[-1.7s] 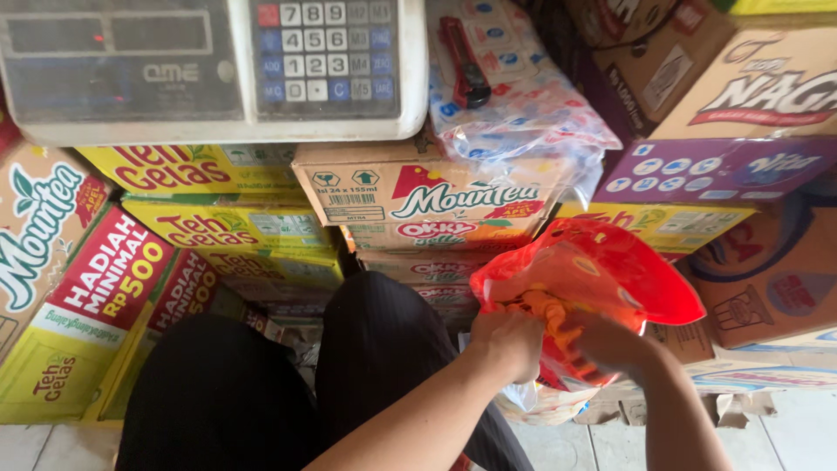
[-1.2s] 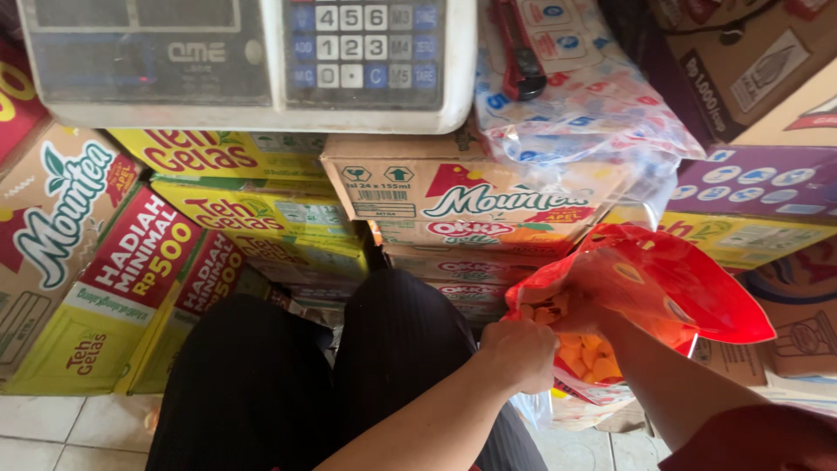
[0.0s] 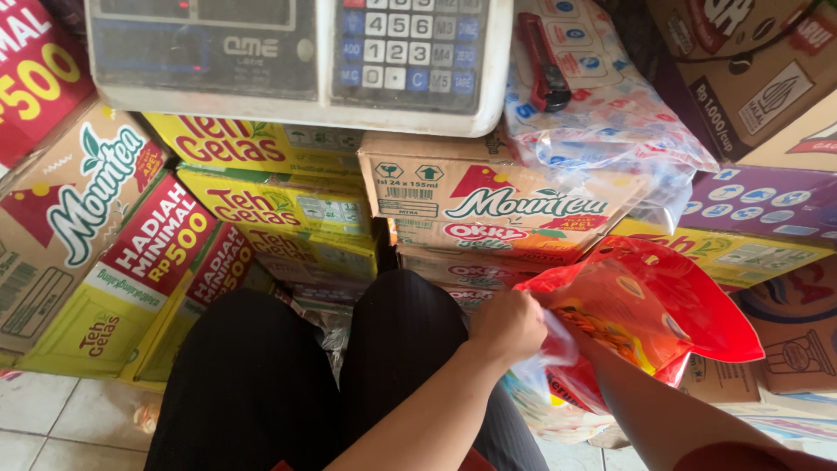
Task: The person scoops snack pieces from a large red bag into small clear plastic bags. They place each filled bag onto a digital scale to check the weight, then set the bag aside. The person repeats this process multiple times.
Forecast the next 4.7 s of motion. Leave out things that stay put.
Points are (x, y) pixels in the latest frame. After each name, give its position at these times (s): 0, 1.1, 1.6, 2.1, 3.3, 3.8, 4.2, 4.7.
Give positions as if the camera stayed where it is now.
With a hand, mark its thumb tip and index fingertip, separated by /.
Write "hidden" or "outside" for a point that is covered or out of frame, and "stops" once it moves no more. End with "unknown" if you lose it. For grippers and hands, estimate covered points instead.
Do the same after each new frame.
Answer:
small clear plastic bag: (545, 356) (551, 358) (553, 360) (554, 363) (560, 373) (562, 364) (582, 359) (577, 374)
handful of orange crackers: hidden hidden hidden hidden hidden (677, 298) (658, 293) (635, 300)
left hand: (531, 320)/(536, 327) (533, 312)/(548, 313) (529, 308)/(551, 311) (529, 308)/(552, 313) (561, 353)/(558, 316) (583, 326)/(566, 331) (635, 324)/(636, 300) (631, 344)/(633, 310)
right hand: (521, 347)/(533, 308) (517, 342)/(523, 311) (521, 357)/(524, 329) (515, 368)/(517, 345) (603, 338)/(599, 326) (687, 301)/(686, 276) (669, 300)/(671, 269) (634, 322)/(627, 298)

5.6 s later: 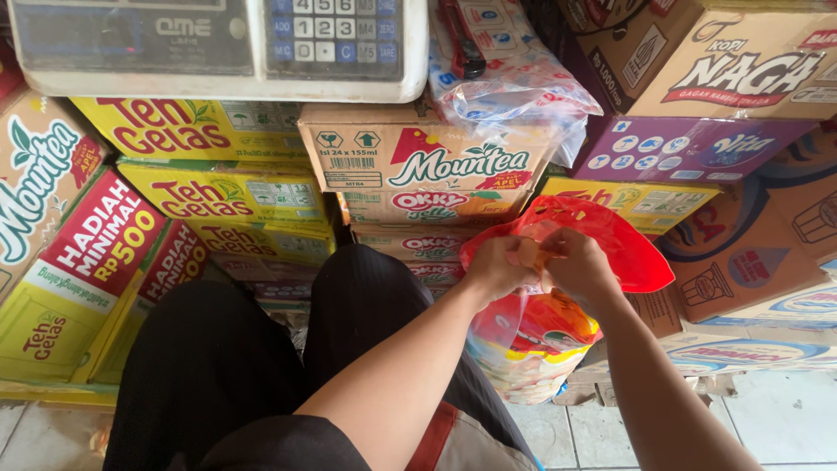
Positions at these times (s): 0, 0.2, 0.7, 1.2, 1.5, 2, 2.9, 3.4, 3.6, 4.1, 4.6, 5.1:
small clear plastic bag: (505, 314) (506, 315) (519, 310) (517, 306) (516, 301) (513, 296) (514, 270) (513, 270) (514, 273) (514, 272) (513, 276) (512, 300)
handful of orange crackers: hidden hidden hidden hidden hidden hidden hidden hidden hidden hidden (572, 260) (551, 237)
left hand: (537, 279)/(540, 254) (537, 280)/(540, 253) (558, 277)/(547, 255) (548, 268)/(542, 240) (533, 262)/(538, 233) (528, 264)/(541, 257) (512, 234)/(522, 214) (510, 233)/(522, 214) (511, 236)/(522, 217) (510, 233)/(521, 215) (515, 245)/(519, 221) (545, 271)/(540, 236)
right hand: (542, 261)/(540, 246) (537, 258)/(530, 250) (545, 254)/(540, 247) (556, 244)/(555, 226) (565, 245)/(560, 224) (565, 248)/(554, 245) (511, 279)/(502, 275) (502, 279)/(493, 270) (500, 285)/(492, 275) (510, 300)/(503, 287) (571, 272)/(564, 262) (549, 259)/(535, 234)

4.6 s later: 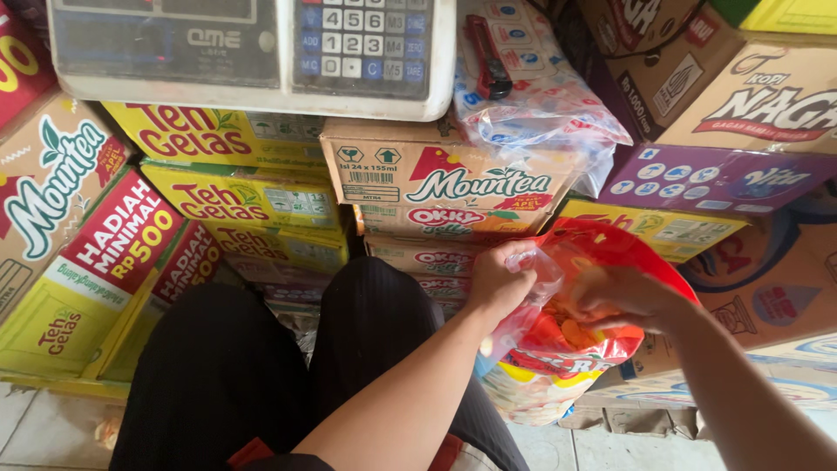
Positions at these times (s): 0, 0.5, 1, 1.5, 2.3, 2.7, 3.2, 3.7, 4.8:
small clear plastic bag: (524, 305) (521, 329) (520, 332) (523, 324) (528, 306) (533, 302) (533, 298) (535, 296) (533, 305)
handful of orange crackers: (586, 290) (565, 267) (555, 275) (552, 275) hidden hidden hidden hidden hidden
left hand: (528, 273)/(533, 247) (558, 302)/(555, 265) (558, 298)/(547, 254) (555, 297)/(548, 259) (556, 296)/(550, 253) (555, 286)/(551, 248) (555, 281)/(551, 244) (558, 282)/(553, 243) (555, 287)/(554, 253)
right hand: (585, 303)/(577, 292) (563, 292)/(549, 263) (576, 281)/(563, 252) (584, 244)/(572, 246) (582, 275)/(576, 269) (520, 325)/(514, 320) (509, 338)/(503, 332) (497, 344)/(491, 336) (486, 349)/(481, 337)

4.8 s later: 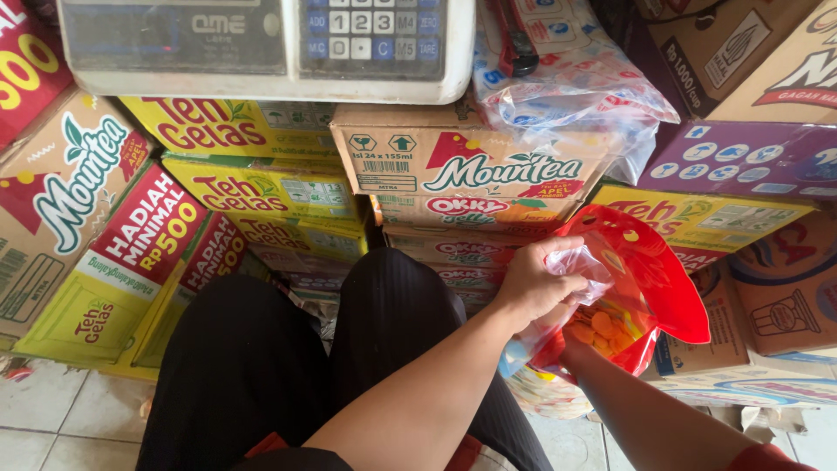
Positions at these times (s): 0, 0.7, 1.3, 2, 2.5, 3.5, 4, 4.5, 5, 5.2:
small clear plastic bag: (560, 301) (559, 300) (555, 296) (549, 304) (541, 325) (546, 317) (548, 317) (559, 294) (568, 290) (566, 287)
handful of orange crackers: hidden hidden hidden (642, 241) (591, 266) (583, 270) (569, 272) (558, 259) hidden hidden
right hand: (510, 343)/(505, 331) (507, 344)/(504, 328) (550, 309)/(551, 290) (635, 248)/(647, 221) (585, 289)/(588, 257) (592, 245)/(574, 252) (571, 248)/(588, 240) (608, 243)/(614, 223) (567, 291)/(564, 287) (566, 297)/(566, 292)

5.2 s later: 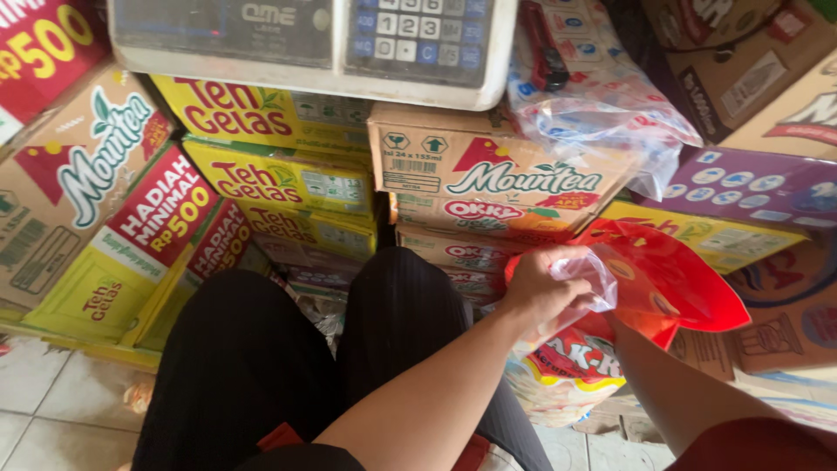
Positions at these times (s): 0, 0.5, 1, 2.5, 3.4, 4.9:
left hand: (589, 284)/(591, 255) (584, 280)/(589, 253) (583, 278)/(589, 252) (583, 278)/(590, 252) (583, 276)/(590, 250) (570, 275)/(578, 251)
right hand: (567, 306)/(566, 302) (567, 311)/(568, 303) (570, 312)/(573, 303) (589, 303)/(599, 287) (572, 297)/(582, 285) (552, 285)/(571, 268)

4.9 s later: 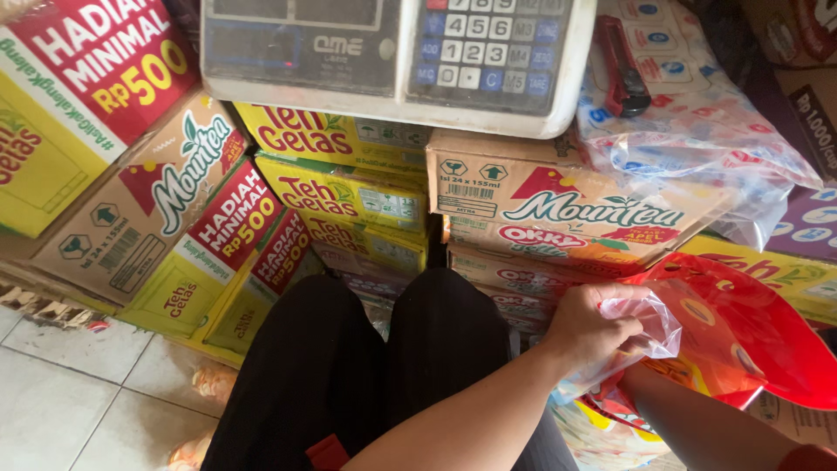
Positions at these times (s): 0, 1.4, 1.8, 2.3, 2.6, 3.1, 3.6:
small clear plastic bag: (630, 338) (624, 351) (632, 350) (643, 356) (662, 354) (665, 355) (653, 347)
handful of orange crackers: hidden (753, 333) (708, 317) (695, 327) (698, 329) (697, 317) (682, 308)
left hand: (636, 324)/(648, 297) (640, 349)/(646, 307) (652, 356)/(649, 302) (679, 368)/(677, 302) (711, 371)/(708, 306) (702, 342)/(700, 285) (684, 338)/(676, 278)
right hand: (614, 327)/(638, 309) (749, 321)/(750, 302) (720, 293)/(716, 284) (697, 305)/(702, 294) (701, 306)/(710, 301) (695, 294)/(691, 294) (727, 267)/(697, 286)

